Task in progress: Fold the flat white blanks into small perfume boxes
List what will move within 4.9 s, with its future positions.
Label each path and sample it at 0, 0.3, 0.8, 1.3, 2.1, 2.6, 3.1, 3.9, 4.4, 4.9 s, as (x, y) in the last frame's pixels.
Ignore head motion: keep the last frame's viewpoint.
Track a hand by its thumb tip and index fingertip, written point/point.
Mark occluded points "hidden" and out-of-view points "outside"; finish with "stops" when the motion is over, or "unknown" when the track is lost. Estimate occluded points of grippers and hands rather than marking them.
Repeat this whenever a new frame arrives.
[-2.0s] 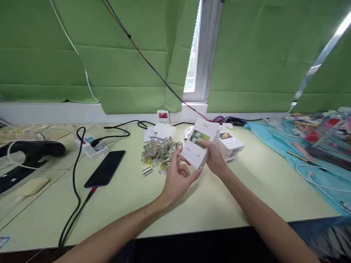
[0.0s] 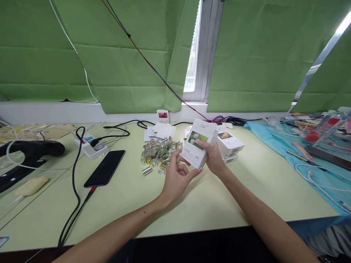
white perfume box with green picture: (199, 143) (198, 145) (196, 147) (196, 147) (196, 146) (191, 145) (188, 150) (187, 150) (190, 154) (192, 156)
left hand: (201, 168)/(183, 150) (202, 170)/(184, 152) (204, 174)/(185, 152) (204, 173)/(185, 151) (202, 169)/(184, 150) (197, 168)/(186, 155) (196, 165)/(183, 154) (194, 167)/(183, 153) (194, 168)/(183, 146) (193, 169)/(190, 153)
right hand: (198, 140)/(197, 135) (196, 142)/(194, 138) (194, 144)/(191, 139) (193, 144)/(190, 140) (190, 146)/(196, 134) (183, 156)/(190, 133) (194, 149)/(188, 134) (185, 154)/(190, 132) (195, 141)/(192, 139) (199, 139)/(195, 142)

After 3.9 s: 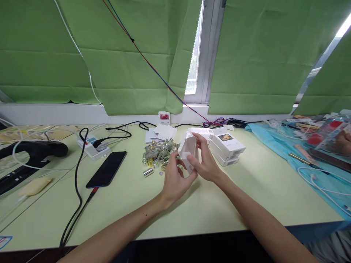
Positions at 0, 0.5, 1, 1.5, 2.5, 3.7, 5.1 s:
white perfume box with green picture: (189, 152) (191, 156) (193, 157) stops
left hand: (195, 168)/(184, 154) (195, 170)/(185, 148) (195, 171)/(191, 154) (193, 169)/(189, 159) (194, 167)/(190, 149) (194, 168)/(191, 152) (192, 164)/(187, 152)
right hand: (186, 155)/(192, 134) (196, 143)/(194, 140) (200, 141)/(197, 143) (206, 140)/(202, 139) (204, 147)/(202, 143) (201, 144)/(201, 143) (207, 141)/(206, 140)

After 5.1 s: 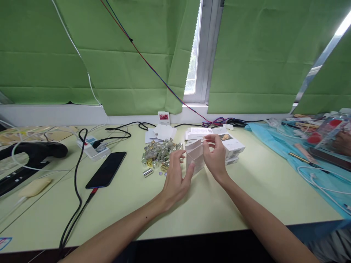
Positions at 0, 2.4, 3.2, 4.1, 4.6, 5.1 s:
plain white box blank: (165, 132) (166, 131) (167, 133) (191, 111) (187, 123) (174, 127)
left hand: (191, 164)/(187, 152) (169, 136)/(165, 130) (167, 132)/(164, 129) (187, 122)/(180, 109) (180, 139)/(176, 125) (173, 147)/(159, 129)

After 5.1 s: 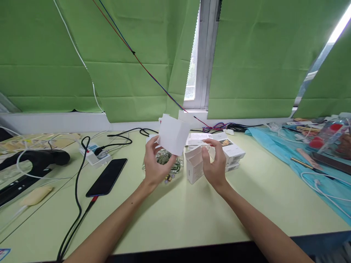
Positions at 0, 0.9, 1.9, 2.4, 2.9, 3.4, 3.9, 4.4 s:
plain white box blank: (174, 134) (199, 154) (201, 160) stops
left hand: (174, 154)/(160, 136) (185, 171)/(174, 154) (187, 178)/(183, 160) (187, 178)/(182, 161) (187, 179)/(182, 163) (186, 181)/(182, 163) (185, 184)/(184, 163) (185, 184)/(183, 164)
right hand: (204, 148)/(204, 142) (189, 170)/(188, 149) unknown

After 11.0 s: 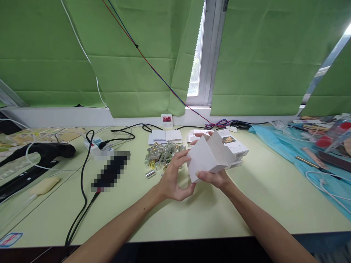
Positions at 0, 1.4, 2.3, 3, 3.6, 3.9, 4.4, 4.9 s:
plain white box blank: (208, 156) (209, 156) (209, 156) (209, 157) (209, 156) (209, 156) (210, 154) (214, 149)
right hand: (199, 174)/(208, 132) (200, 170)/(211, 134) (199, 167)/(210, 135) (199, 167)/(211, 136) (200, 165)/(212, 132) (200, 165)/(206, 135) (201, 160)/(207, 133) (215, 144)/(207, 138)

